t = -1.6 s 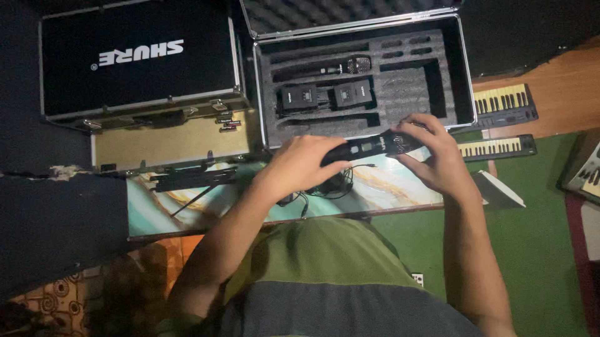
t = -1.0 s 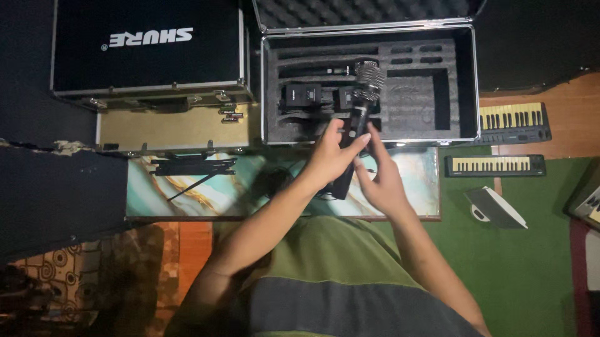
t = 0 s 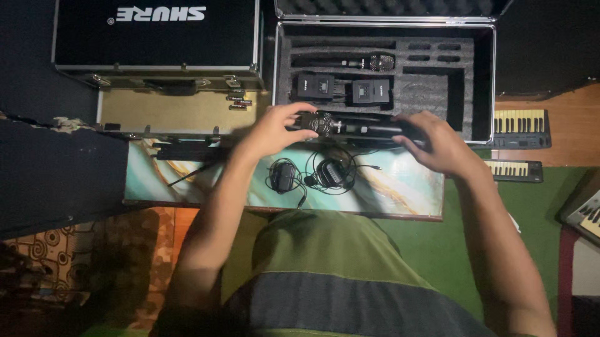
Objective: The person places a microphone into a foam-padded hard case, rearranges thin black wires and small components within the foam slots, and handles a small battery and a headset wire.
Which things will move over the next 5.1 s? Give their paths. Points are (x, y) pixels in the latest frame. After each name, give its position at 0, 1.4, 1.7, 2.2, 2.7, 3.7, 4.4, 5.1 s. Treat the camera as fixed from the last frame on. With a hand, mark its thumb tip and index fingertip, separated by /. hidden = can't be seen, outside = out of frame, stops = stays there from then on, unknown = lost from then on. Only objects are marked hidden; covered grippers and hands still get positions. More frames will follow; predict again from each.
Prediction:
black handheld microphone: (354, 126) (338, 132) (336, 129) (337, 129) (339, 118) stops
left hand: (312, 137)/(316, 113) (297, 130)/(299, 112) (296, 126)/(300, 105) (296, 130)/(300, 110) (307, 122)/(303, 101) (292, 198)/(281, 166) (228, 249)/(201, 230) (136, 232)/(115, 221)
right hand: (396, 142)/(396, 117) (363, 132)/(359, 120) (367, 129)/(364, 103) (368, 128)/(364, 115) (369, 120)/(372, 98) (385, 195)/(395, 162) (319, 195)/(308, 166) (222, 197)/(213, 180)

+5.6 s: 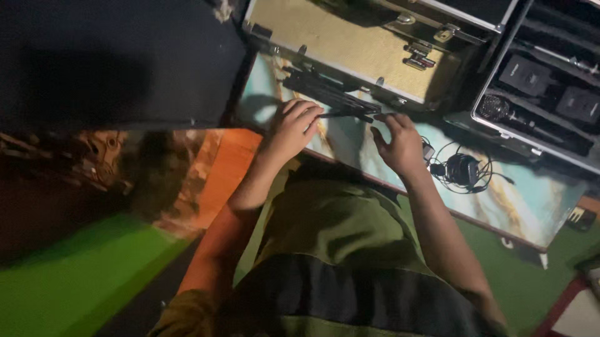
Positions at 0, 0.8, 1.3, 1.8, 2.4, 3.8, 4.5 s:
thin black antenna rod: hidden (340, 102) (377, 117) (444, 144) (544, 175) outside (592, 55)
left hand: (317, 120)/(320, 109) (326, 103)/(327, 94) (326, 106)/(331, 90) (380, 118)/(391, 101) (477, 141)/(502, 130) (550, 39)/(552, 29) (541, 34)/(530, 35)
right hand: (374, 132)/(379, 119) (379, 127)/(378, 111) (446, 154)/(449, 139) (521, 196)/(528, 184) outside outside outside

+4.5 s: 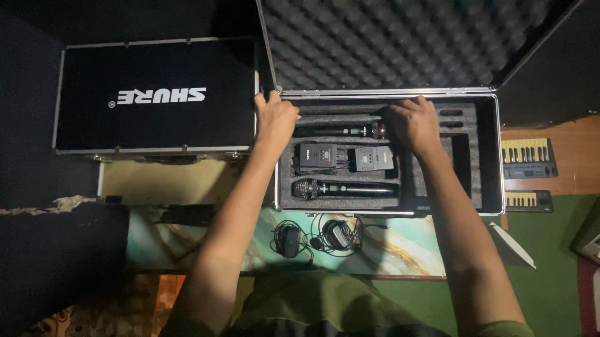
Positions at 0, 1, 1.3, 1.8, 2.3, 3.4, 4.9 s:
thin black antenna rod: (143, 271) (143, 271) (143, 271) (143, 271) (200, 242) (217, 266) (354, 167)
left hand: (298, 115)/(293, 118) (199, 253)/(177, 221) (97, 310)/(70, 281) (116, 284)/(104, 274) (190, 256)/(186, 248) (167, 272)/(166, 264) (305, 172)/(304, 166)
right hand: (396, 117)/(391, 106) (281, 239)/(283, 215) (198, 269)/(194, 246) (182, 262)/(180, 248) (230, 231)/(230, 213) (279, 278)/(270, 260) (408, 170)/(408, 162)

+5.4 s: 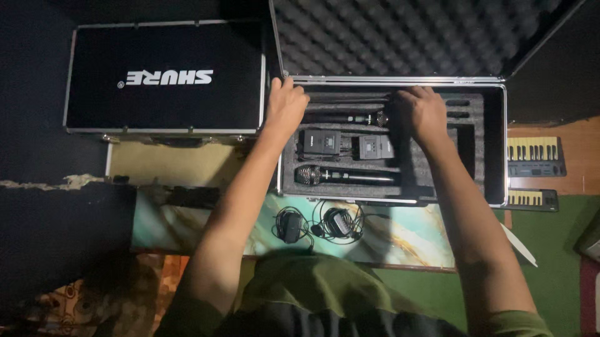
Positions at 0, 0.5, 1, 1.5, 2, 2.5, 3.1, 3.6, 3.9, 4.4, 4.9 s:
thin black antenna rod: hidden hidden hidden hidden hidden (183, 217) (202, 209) (176, 232) (169, 246) (192, 257) (253, 244)
left hand: (303, 100)/(302, 104) (301, 97)/(302, 101) (304, 137)/(301, 118) (188, 249)/(180, 232) (92, 281)/(80, 270) (168, 223)/(169, 214) (186, 210)/(190, 203) (143, 239)/(140, 230) (112, 256)/(112, 244) (123, 259)/(125, 249) (190, 246)/(193, 233)
right hand: (401, 103)/(399, 93) (399, 103)/(399, 92) (408, 129)/(413, 117) (298, 223)/(299, 207) (189, 257)/(187, 242) (211, 228)/(212, 209) (218, 217)/(218, 211) (223, 238)/(222, 227) (243, 253)/(238, 238) (265, 260)/(269, 253) (322, 254)/(324, 247)

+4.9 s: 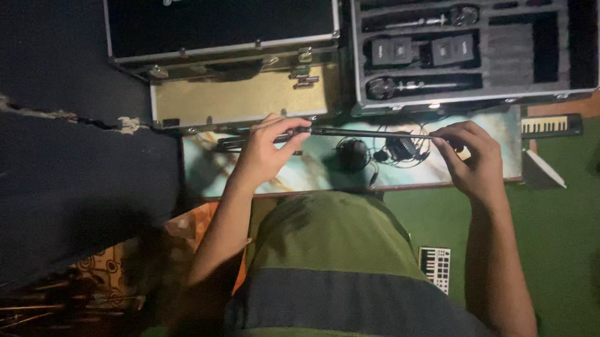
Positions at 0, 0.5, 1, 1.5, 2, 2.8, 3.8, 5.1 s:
thin black antenna rod: (367, 133) (439, 82) (438, 21) (419, 6) outside hidden hidden hidden
thin black antenna rod: (281, 152) (281, 152) hidden hidden hidden hidden (272, 161) (289, 182)
left hand: (304, 138)/(306, 125) (377, 89)/(375, 80) (386, 29)/(383, 21) (373, 4)/(372, 1) (379, 3)/outside (308, 119)/(303, 91) (263, 171)/(263, 158) (236, 186)/(233, 181)
right hand: (434, 141)/(436, 135) (508, 89)/(505, 81) (500, 26)/(500, 14) (474, 24)/(469, 1) (479, 6)/outside (399, 100)/(403, 83) (299, 170)/(291, 158) (354, 190)/(351, 179)

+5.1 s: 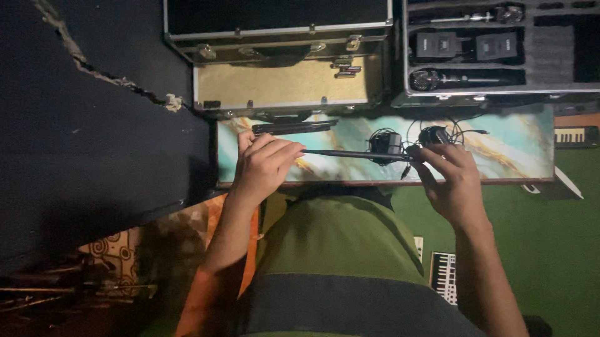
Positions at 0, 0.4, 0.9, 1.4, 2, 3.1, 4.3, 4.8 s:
thin black antenna rod: (352, 154) (402, 143) (524, 103) (565, 66) outside outside hidden hidden
left hand: (302, 155)/(300, 149) (348, 139)/(346, 134) (460, 96)/(470, 86) (504, 63)/(510, 55) outside outside (367, 134)/(360, 98) (293, 154)/(280, 124)
right hand: (418, 165)/(417, 153) (464, 159)/(467, 143) (588, 126)/(595, 107) outside (593, 4)/outside outside (452, 122)/(468, 90) (381, 135)/(386, 108)

